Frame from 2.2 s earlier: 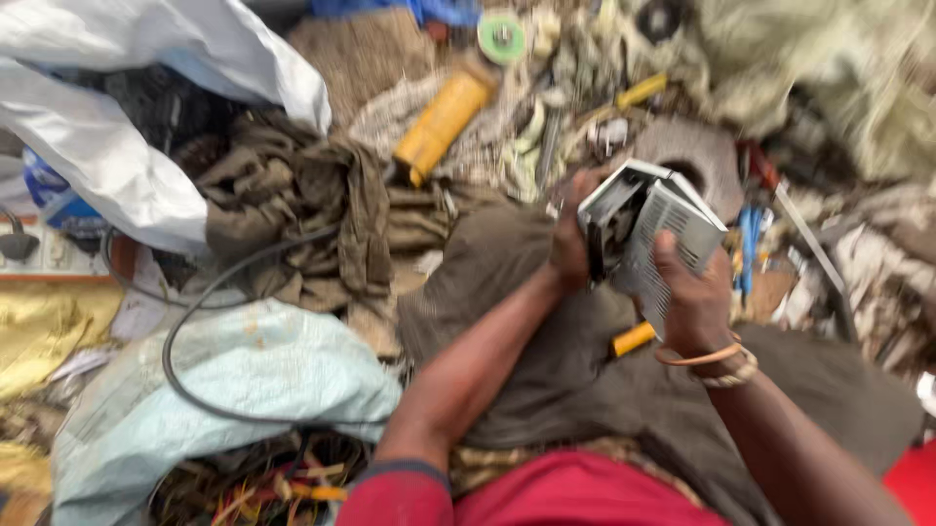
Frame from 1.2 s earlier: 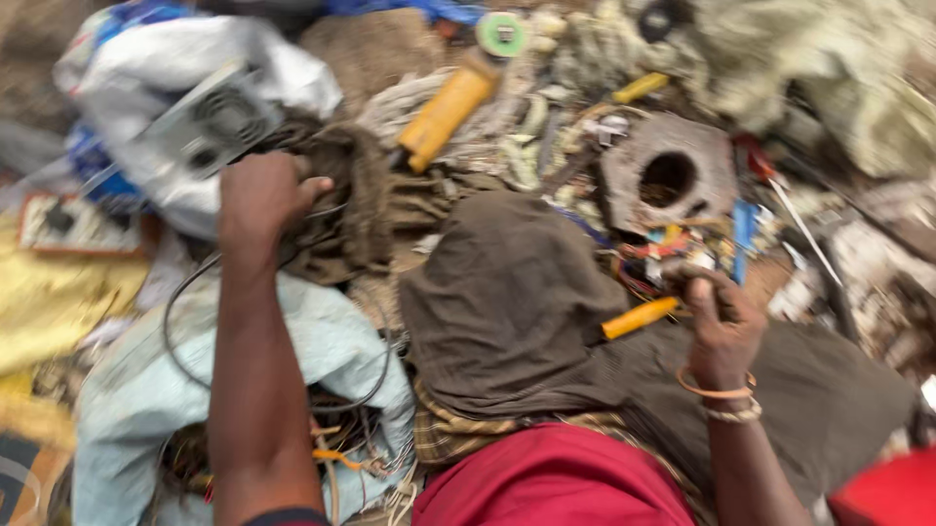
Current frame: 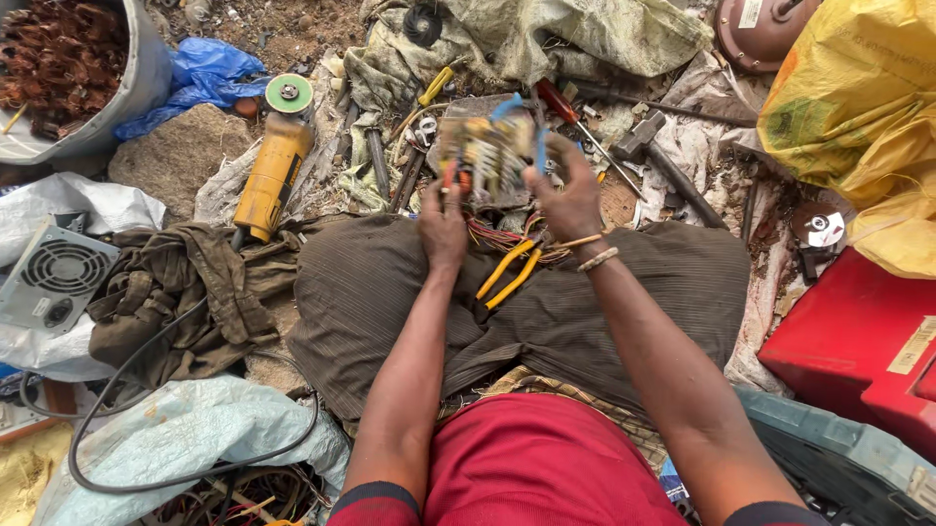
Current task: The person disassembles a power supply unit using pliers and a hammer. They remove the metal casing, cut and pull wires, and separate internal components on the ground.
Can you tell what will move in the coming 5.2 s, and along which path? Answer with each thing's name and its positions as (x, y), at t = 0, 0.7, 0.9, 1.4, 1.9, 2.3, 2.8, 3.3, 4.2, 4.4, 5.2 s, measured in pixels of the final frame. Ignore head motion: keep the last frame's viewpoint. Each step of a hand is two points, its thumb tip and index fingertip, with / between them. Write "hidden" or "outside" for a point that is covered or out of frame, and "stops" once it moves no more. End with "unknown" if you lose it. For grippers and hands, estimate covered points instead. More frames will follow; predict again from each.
circuit board with coloured wires: (487, 158) (454, 136) (454, 136) (454, 136) (454, 136) (451, 141) (464, 148) (466, 148) (473, 151) (474, 146) (464, 145)
blue-handled metal snips: (526, 124) (508, 98) (508, 98) (508, 98) (508, 98) (513, 96) (542, 246) (515, 267) (467, 217) (467, 214) (469, 233)
yellow-handled pliers: (506, 278) (506, 278) (529, 266) (529, 259) (478, 241) stops
left hand: (457, 178)/(448, 174) (511, 272)/(489, 260) (514, 253)/(508, 247) (525, 260)/(517, 247) (432, 186)/(423, 189) (470, 190)/(438, 186) (467, 194)/(450, 209) (424, 137)/(421, 119) (440, 153)/(434, 142) (445, 152)/(444, 139) (422, 143)/(415, 136)
right hand: (525, 178)/(548, 140) (510, 339)/(513, 308) (519, 342)/(508, 319) (502, 371)/(500, 338) (532, 141)/(544, 146) (521, 107)/(516, 109) (552, 256)/(519, 242) (524, 311)/(506, 263) (469, 226)/(454, 211) (468, 212)/(450, 215) (467, 229)/(443, 246)

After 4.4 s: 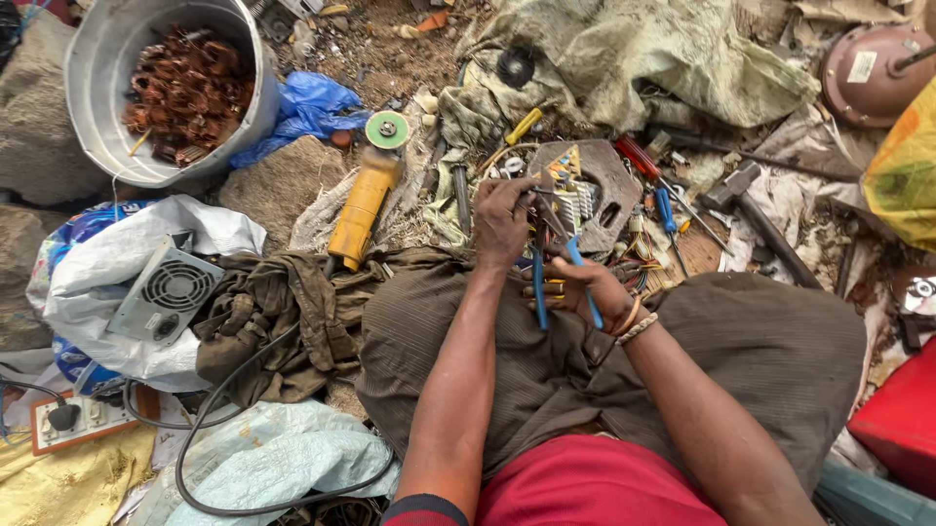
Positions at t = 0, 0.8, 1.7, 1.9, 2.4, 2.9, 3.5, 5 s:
blue-handled metal snips: (557, 260) (561, 282) (556, 282) (553, 276) (572, 297) (607, 294) (619, 339) (605, 262)
left hand: (531, 193)/(531, 179) (511, 183)/(502, 174) (523, 191)/(523, 184) (523, 186)/(524, 179) (433, 402)/(432, 386) (301, 498)/(288, 507) (535, 213)/(516, 203) (556, 208)/(552, 206)
right hand: (555, 256)/(532, 255) (554, 275)/(525, 288) (553, 272)/(516, 284) (550, 263)/(513, 278) (587, 300)/(554, 308) (617, 298)/(578, 304) (619, 343)/(584, 342) (590, 275)/(594, 282)

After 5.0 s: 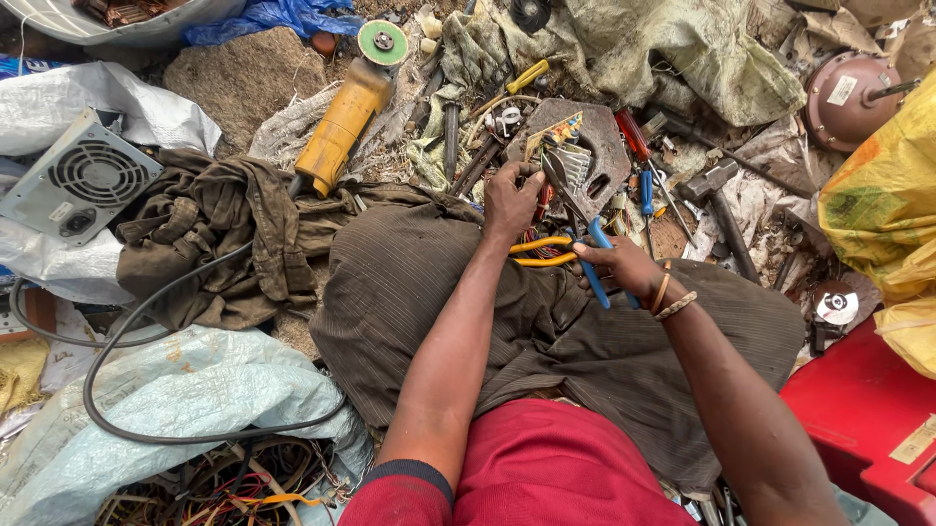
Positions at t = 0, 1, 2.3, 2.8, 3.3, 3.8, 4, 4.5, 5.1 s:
blue-handled metal snips: (589, 231) (585, 226) (598, 227) (596, 231) (604, 237) (602, 232) (604, 230) (591, 218) (596, 287)
left hand: (544, 171)/(539, 169) (542, 167)/(541, 169) (548, 178)/(536, 174) (551, 181)/(538, 179) (552, 178)/(537, 177) (552, 179)/(537, 178) (551, 178)/(536, 177) (548, 179)/(533, 180) (549, 181)/(518, 152)
right hand: (568, 244)/(568, 252) (566, 232)/(568, 247) (580, 236)/(584, 256) (573, 239)/(576, 254) (579, 247)/(585, 264) (581, 243)/(593, 262) (579, 245)/(600, 262) (579, 247)/(599, 248) (587, 292)/(565, 288)

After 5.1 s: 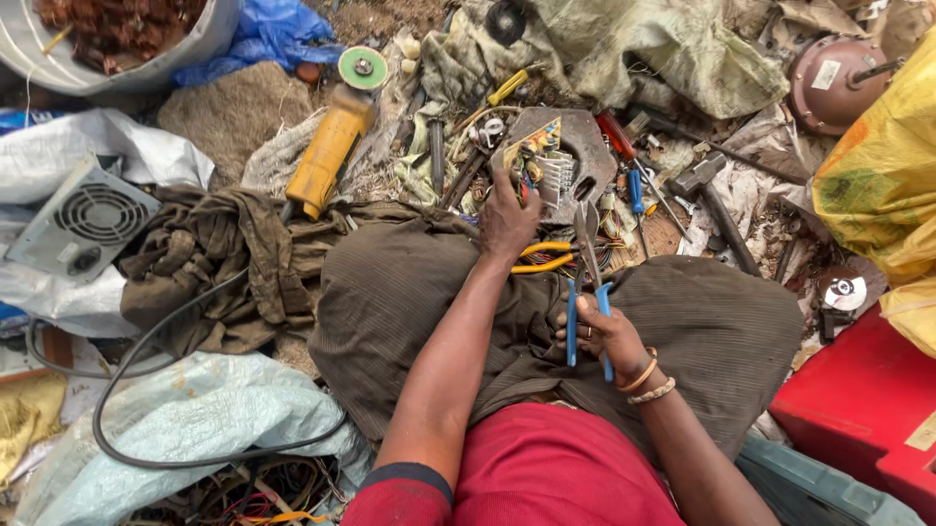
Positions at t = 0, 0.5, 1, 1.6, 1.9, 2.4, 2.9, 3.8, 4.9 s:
circuit board with coloured wires: (535, 162) (500, 141) (598, 92) (450, 149) (440, 147) (499, 170) (558, 171) stops
blue-handled metal snips: (589, 289) (619, 299) (628, 292) (617, 291) (616, 296) (624, 298) (614, 292) (643, 244) (643, 225)
left hand: (536, 187)/(504, 161) (503, 169)/(475, 163) (579, 156)/(544, 149) (510, 198)/(497, 189) (463, 186)/(478, 161) (541, 166)/(543, 162) (572, 191)/(566, 120) (579, 185)/(578, 183) (583, 189)/(581, 185)
right hand: (580, 294)/(559, 292) (618, 299)/(587, 294) (623, 296)/(593, 288) (620, 288)/(584, 282) (617, 295)/(583, 289) (624, 293)/(590, 287) (615, 292)/(582, 286) (644, 285)/(671, 249) (670, 262)/(681, 210)

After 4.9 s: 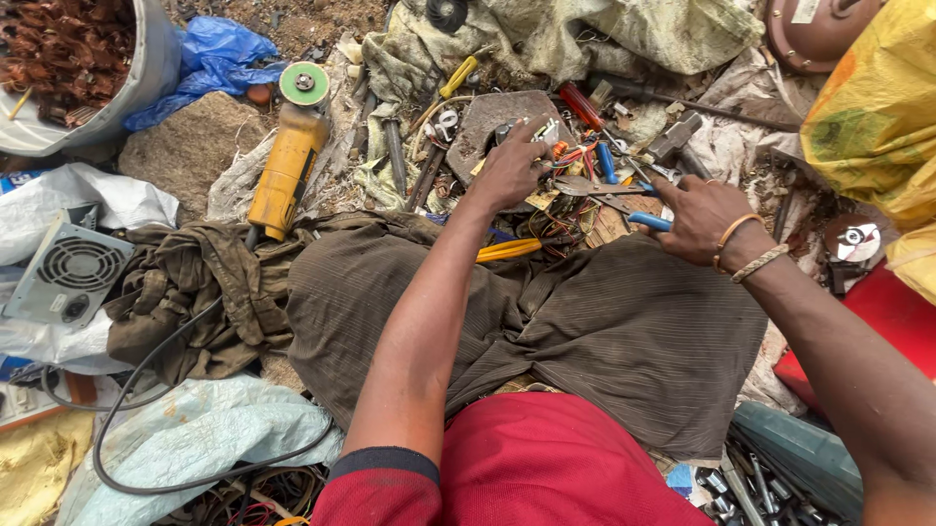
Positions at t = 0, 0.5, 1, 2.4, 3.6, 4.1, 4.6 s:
blue-handled metal snips: (617, 199) (618, 195) (648, 209) (605, 233) (608, 218) (605, 222) (616, 201)
left hand: (552, 168)/(551, 164) (551, 170)/(551, 164) (554, 178)/(543, 162) (557, 167)/(542, 167) (540, 175)/(553, 165) (533, 195)/(557, 158) (535, 183)/(552, 146)
right hand: (647, 234)/(656, 178) (647, 220)/(649, 179) (680, 245)/(686, 195) (615, 266)/(647, 222) (633, 257)/(655, 206) (627, 253)/(646, 226) (632, 225)/(638, 185)

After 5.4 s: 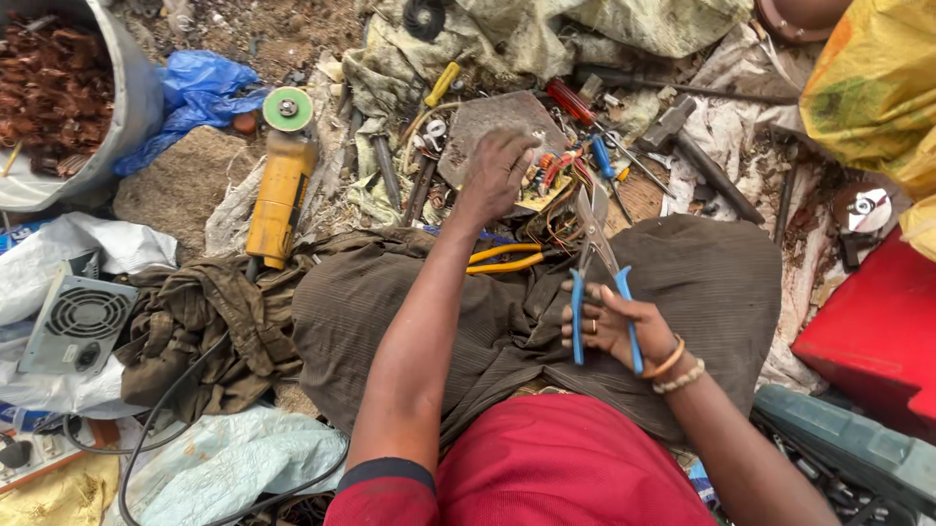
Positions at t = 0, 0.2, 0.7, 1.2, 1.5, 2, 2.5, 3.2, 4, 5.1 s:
circuit board with coloured wires: (526, 172) (536, 175) (524, 183) (537, 182) (535, 185) (533, 187) (535, 189) (523, 189) (536, 187) (533, 187)
blue-handled metal snips: (598, 281) (609, 292) (594, 284) (631, 217) (616, 216) (601, 215) (636, 198) (642, 172) (629, 178) (615, 183)
left hand: (536, 155)/(537, 141) (568, 177)/(553, 140) (546, 162)/(555, 157) (566, 150)/(567, 150) (562, 150)/(566, 148) (562, 157)/(562, 147) (567, 153)/(566, 149) (564, 166)/(575, 156) (574, 145)/(564, 151) (564, 143)/(560, 142)
right hand: (601, 282)/(561, 281) (608, 303)/(573, 298) (592, 292)/(576, 299) (672, 253)/(666, 203) (655, 249)/(650, 205) (643, 241)/(627, 204) (666, 226)/(657, 168) (663, 194)/(655, 136) (660, 204)/(651, 153) (642, 207)/(638, 149)

